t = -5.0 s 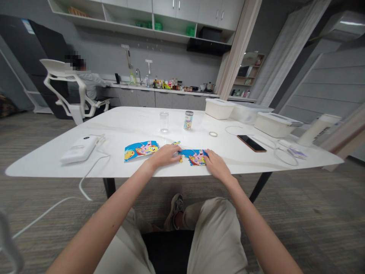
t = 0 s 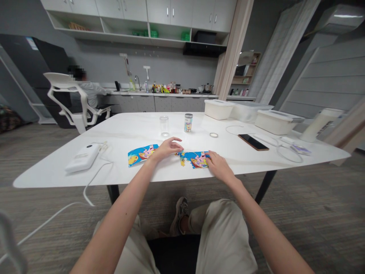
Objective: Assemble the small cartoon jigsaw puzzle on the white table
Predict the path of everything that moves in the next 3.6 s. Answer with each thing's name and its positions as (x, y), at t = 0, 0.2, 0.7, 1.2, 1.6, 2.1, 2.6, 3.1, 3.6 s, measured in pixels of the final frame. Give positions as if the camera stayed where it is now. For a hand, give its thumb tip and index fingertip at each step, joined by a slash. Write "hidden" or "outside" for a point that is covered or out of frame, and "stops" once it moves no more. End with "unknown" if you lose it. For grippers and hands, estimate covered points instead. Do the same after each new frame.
small cartoon jigsaw piece: (180, 151) (181, 153) (183, 156) (179, 154) (182, 161) stops
left hand: (183, 151)/(181, 143) (184, 152)/(183, 145) (185, 156)/(186, 147) (178, 152)/(181, 152) (178, 165)/(183, 165) stops
right hand: (207, 158)/(204, 155) (210, 156)/(204, 152) (191, 166)/(182, 162) (195, 164)/(186, 159) (193, 163)/(187, 159) (193, 163)/(184, 162) (192, 163)/(184, 164) (192, 165)/(184, 165) (197, 163)/(188, 157)

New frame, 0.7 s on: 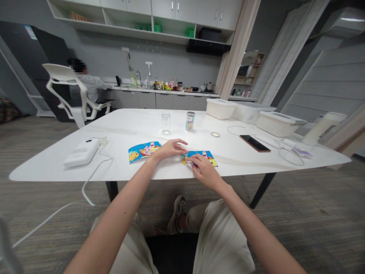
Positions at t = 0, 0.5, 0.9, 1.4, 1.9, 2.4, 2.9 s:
left hand: (187, 154)/(188, 146) (180, 150)/(183, 150) (179, 164)/(185, 163) stops
right hand: (193, 165)/(183, 160) (197, 163)/(187, 157) (194, 162)/(189, 158) (194, 162)/(185, 161) (193, 162)/(185, 162) (193, 164)/(185, 164) (199, 162)/(190, 156)

